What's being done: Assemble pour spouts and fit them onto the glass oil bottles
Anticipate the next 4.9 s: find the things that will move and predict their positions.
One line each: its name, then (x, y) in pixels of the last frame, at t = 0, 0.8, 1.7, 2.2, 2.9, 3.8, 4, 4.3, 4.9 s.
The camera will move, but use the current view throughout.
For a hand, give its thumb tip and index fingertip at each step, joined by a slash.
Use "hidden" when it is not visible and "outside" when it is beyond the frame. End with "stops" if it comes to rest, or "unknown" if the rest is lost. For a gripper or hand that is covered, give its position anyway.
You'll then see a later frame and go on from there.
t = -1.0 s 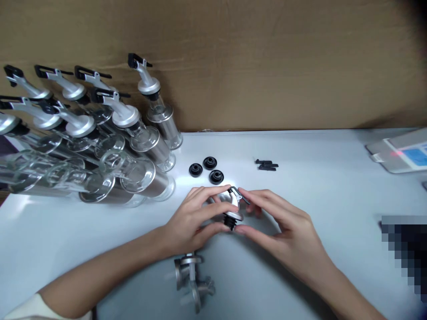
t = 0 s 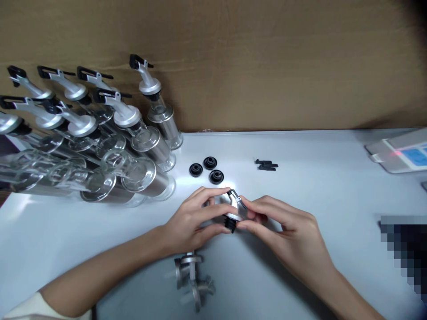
silver pour spout with black lever: (234, 211) (232, 208) (247, 204) (252, 207) (315, 234) (297, 229) (304, 239) hidden hidden
glass oil bottle with steel sleeve: (142, 176) (142, 176) (142, 176) (142, 176) (222, 224) (238, 221) (239, 225) (243, 229) (256, 247)
left hand: (228, 229)/(235, 213) (227, 227)/(237, 212) (179, 218)/(176, 186) (160, 175)/(97, 145) (246, 251)/(259, 209) (310, 279)/(286, 244) (320, 288)/(288, 249) (325, 304)/(297, 259) unknown
right hand: (239, 220)/(233, 206) (242, 216)/(235, 203) (249, 218)/(252, 190) (252, 219)/(255, 191) (296, 247)/(326, 213) (290, 237)/(274, 208) (292, 246)/(273, 220) (299, 261)/(276, 234) (301, 285)/(274, 254)

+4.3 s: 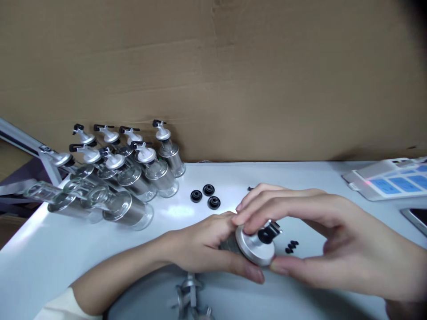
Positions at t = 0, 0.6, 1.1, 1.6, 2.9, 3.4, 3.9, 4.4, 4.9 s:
silver pour spout with black lever: (257, 243) (260, 255) (257, 260) (158, 216) (123, 212) stops
glass oil bottle with steel sleeve: (232, 244) (239, 257) (234, 266) (172, 231) (149, 239) stops
silver pour spout: (200, 316) (200, 316) (200, 316) (200, 316) (200, 316) (239, 271) (249, 283) (261, 272) (269, 302)
left hand: (276, 286)/(266, 262) (249, 231)/(268, 253) (254, 241)/(276, 253) (148, 193)/(179, 194) outside/(204, 283) (253, 302)/(239, 270) (260, 302)/(247, 270) outside/(250, 281) outside/(266, 304)
right hand: (263, 260)/(241, 235) (259, 271)/(240, 248) (259, 276)/(239, 246) (168, 219)/(155, 205) (282, 301)/(265, 268) (284, 244)/(272, 235) (266, 307)/(260, 304) (274, 288)/(266, 291) outside/(258, 295)

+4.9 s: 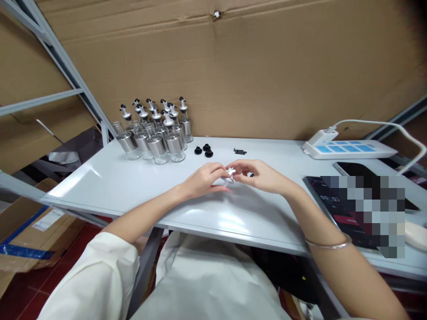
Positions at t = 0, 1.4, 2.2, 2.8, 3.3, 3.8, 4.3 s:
small black spout tip: hidden (252, 175) (242, 167) (239, 169) (241, 172) (241, 174) (242, 170)
left hand: (231, 194)/(229, 179) (232, 189)/(235, 179) (232, 191)/(235, 181) (232, 190)/(235, 181) (231, 191)/(236, 183) (231, 193)/(237, 185) (230, 189)/(236, 180)
right hand: (232, 177)/(225, 174) (257, 175)/(251, 172) (243, 168)/(242, 167) (240, 173)/(236, 170) (241, 175)/(238, 176) (241, 174)/(244, 181) (245, 155)/(242, 174)

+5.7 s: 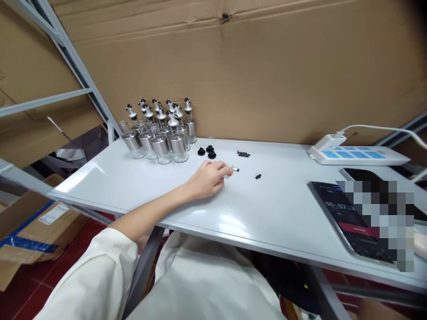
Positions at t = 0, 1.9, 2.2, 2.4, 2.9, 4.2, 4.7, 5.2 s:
silver pour spout: (232, 170) (230, 180) (238, 183) (240, 184) (234, 182) (240, 162) (235, 168) (235, 170)
small black spout tip: (238, 170) (236, 183) (245, 186) (249, 187) (244, 185) hidden hidden hidden
black round stopper: (211, 155) (228, 193) (238, 199) (244, 201) (239, 195) (229, 160) (230, 166) (231, 168)
left hand: (219, 179)/(229, 177) (226, 200)/(227, 188) (239, 205)/(238, 194) (244, 209)/(245, 197) (240, 199)/(242, 191) (227, 162)/(225, 163) (228, 165)/(224, 172) (228, 165)/(223, 172)

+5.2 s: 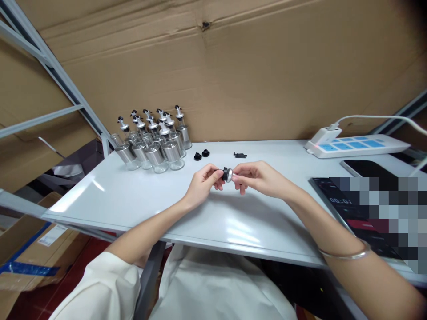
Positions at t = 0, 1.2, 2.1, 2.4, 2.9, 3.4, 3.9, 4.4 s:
black round stopper: (225, 174) (231, 173) (232, 176) (234, 177) (232, 176) (231, 177) stops
left hand: (223, 170)/(219, 178) (233, 173)/(226, 178) (230, 174)/(225, 171) (235, 179)/(232, 171) (233, 178)/(230, 171) (236, 183)/(230, 175) (231, 186)/(227, 178) (229, 180)/(228, 177)
right hand: (230, 178)/(233, 185) (236, 176)/(238, 180) (234, 175)/(231, 176) (234, 173)/(233, 177) (233, 178)/(230, 174) (231, 183)/(228, 178) (235, 187)/(230, 180) (230, 183)/(229, 180)

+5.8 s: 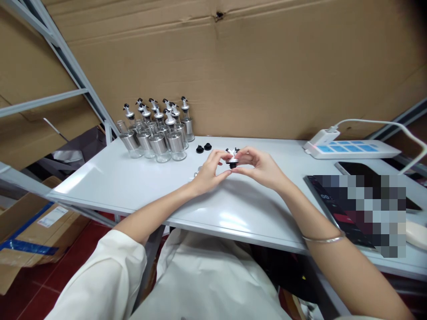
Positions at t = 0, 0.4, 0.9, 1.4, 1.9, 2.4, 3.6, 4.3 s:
silver pour spout: (232, 157) (232, 157) (231, 158) (230, 162) (236, 154) (241, 149) (254, 137) (261, 138)
small black spout tip: (227, 150) (226, 151) (225, 152) (227, 154) (237, 145) (240, 140) (255, 126) (274, 127)
black round stopper: (233, 165) (233, 163) (233, 163) (232, 170) (236, 162) (239, 158) (252, 147) (253, 147)
glass oil bottle with steel sleeve: (159, 145) (159, 145) (159, 145) (159, 145) (159, 145) (157, 145) (230, 172) (237, 181)
left hand: (232, 171)/(233, 160) (232, 170)/(233, 158) (229, 166)/(235, 158) (229, 168)/(234, 164) (194, 136)/(183, 122) (178, 136)/(166, 120) (238, 157)/(232, 138) (246, 172)/(239, 151)
right hand: (232, 171)/(238, 161) (234, 168)/(240, 160) (234, 169)/(234, 160) (232, 169)/(235, 162) (236, 160)/(242, 157) (241, 154)/(246, 153) (256, 140)/(259, 139) (260, 147)/(268, 145)

